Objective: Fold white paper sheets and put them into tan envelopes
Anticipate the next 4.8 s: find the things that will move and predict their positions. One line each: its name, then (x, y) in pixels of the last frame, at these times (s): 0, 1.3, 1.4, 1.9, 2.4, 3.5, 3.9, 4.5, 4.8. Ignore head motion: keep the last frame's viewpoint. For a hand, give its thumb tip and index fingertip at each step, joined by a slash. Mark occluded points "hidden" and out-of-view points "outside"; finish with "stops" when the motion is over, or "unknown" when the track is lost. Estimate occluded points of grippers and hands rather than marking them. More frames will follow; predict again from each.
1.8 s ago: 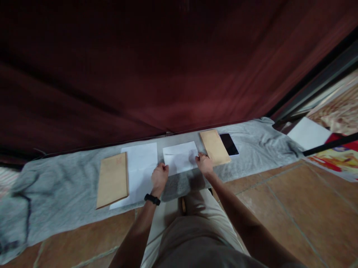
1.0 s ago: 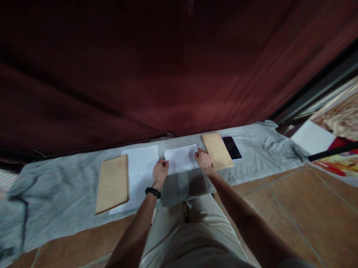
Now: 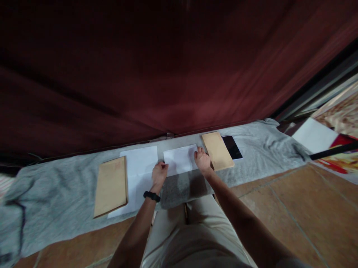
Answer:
left hand: (166, 165)/(167, 167) (167, 164)/(167, 166) (167, 164)/(167, 166) (167, 164)/(166, 165) (183, 162)/(181, 154) (182, 161)/(180, 153) (179, 162)/(171, 155) (183, 160)/(179, 152) (181, 162)/(178, 153)
right hand: (197, 152)/(198, 150) (187, 163)/(186, 156) (185, 163)/(185, 156) (185, 166)/(185, 157) (185, 166)/(185, 157) (188, 160)/(190, 151) (189, 159)/(191, 151) (189, 159)/(191, 151) (186, 157)/(186, 150)

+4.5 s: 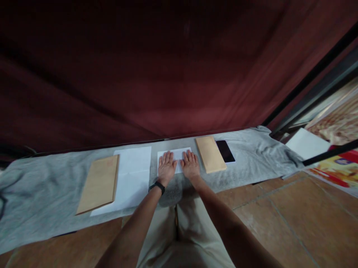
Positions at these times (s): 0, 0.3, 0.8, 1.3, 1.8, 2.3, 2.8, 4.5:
left hand: (175, 162)/(172, 154) (174, 163)/(172, 155) (172, 159)/(170, 152) (170, 161)/(165, 153) (171, 171)/(168, 162) (172, 172)/(168, 162) (170, 174)/(165, 165) (171, 180)/(165, 171)
right hand: (182, 161)/(185, 153) (179, 158)/(179, 151) (180, 160)/(182, 152) (182, 161)/(186, 152) (182, 161)/(186, 152) (182, 177)/(184, 167) (187, 179)/(190, 168) unknown

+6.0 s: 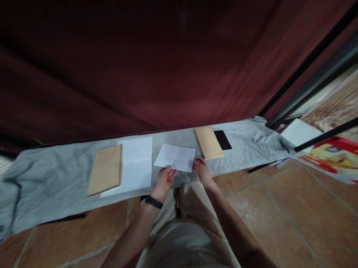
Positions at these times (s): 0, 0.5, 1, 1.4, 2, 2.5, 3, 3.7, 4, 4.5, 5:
folded white paper sheet: (176, 158) (178, 154) (178, 154) (177, 154) (179, 154) (177, 154) (178, 155) (179, 154) (179, 154) (179, 151) (181, 149)
left hand: (171, 166)/(167, 165) (179, 167)/(181, 164) (177, 156)/(178, 148) (172, 155)/(167, 147) (179, 153)/(176, 145) (174, 155)/(172, 148) (174, 156)/(171, 148) (169, 159)/(165, 152) (170, 160)/(165, 154) (174, 158)/(171, 156) (171, 162)/(166, 156)
right hand: (193, 161)/(194, 160) (193, 156)/(195, 147) (176, 151)/(175, 146) (181, 153)/(183, 145) (183, 153)/(186, 145) (178, 152)/(179, 145) (183, 153)/(186, 145) (190, 167)/(195, 158) (183, 172)/(184, 163) (183, 164)/(181, 156) (187, 157)/(186, 157)

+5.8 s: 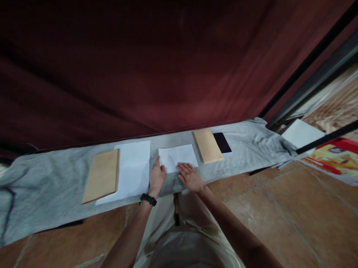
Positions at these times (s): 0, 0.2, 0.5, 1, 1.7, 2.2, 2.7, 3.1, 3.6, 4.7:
left hand: (164, 166)/(161, 157) (173, 165)/(173, 157) (181, 164)/(183, 158) (180, 154)/(178, 146) (179, 173)/(182, 165) (179, 181)/(182, 174) (180, 180)/(182, 171) (180, 180)/(182, 172) (181, 163)/(180, 155) (172, 161)/(167, 153)
right hand: (178, 175)/(175, 167) (179, 176)/(176, 168) (181, 177)/(176, 170) (181, 178)/(175, 170) (182, 174)/(178, 172) (179, 170)/(175, 166) (176, 156)/(174, 152) (182, 173)/(178, 167) (183, 174)/(179, 168) (183, 154)/(187, 147)

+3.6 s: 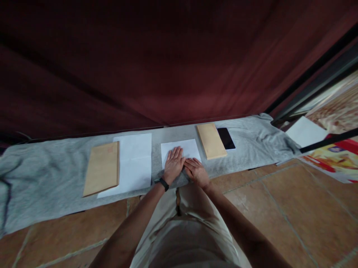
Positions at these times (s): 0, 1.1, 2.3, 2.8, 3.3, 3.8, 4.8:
left hand: (184, 158)/(183, 150) (174, 156)/(169, 147) (174, 154)/(170, 145) (174, 154)/(170, 145) (184, 156)/(183, 147) (178, 159)/(176, 150) (182, 155)/(182, 147)
right hand: (186, 169)/(182, 163) (186, 149)/(190, 141) (186, 148)/(190, 141) (184, 152)/(187, 144) (187, 153)/(190, 144) (187, 152)/(190, 144) (184, 169)/(181, 162)

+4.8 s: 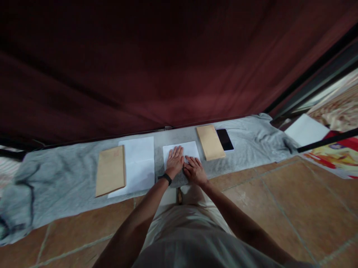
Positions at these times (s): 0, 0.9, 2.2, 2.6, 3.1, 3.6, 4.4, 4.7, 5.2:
folded white paper sheet: (181, 156) (182, 155) (181, 155) (181, 154) (181, 154) (180, 157) (185, 143) (185, 151) (183, 163)
left hand: (183, 157)/(183, 149) (176, 166)/(173, 156) (184, 168)/(184, 158) (175, 163)/(173, 154) (182, 148)/(184, 145) (183, 147)/(182, 144) (172, 141)/(169, 142) (167, 154)/(171, 154) (165, 177)/(178, 167)
right hand: (185, 170)/(182, 163) (189, 168)/(184, 162) (184, 162)/(184, 155) (190, 164)/(192, 155) stops

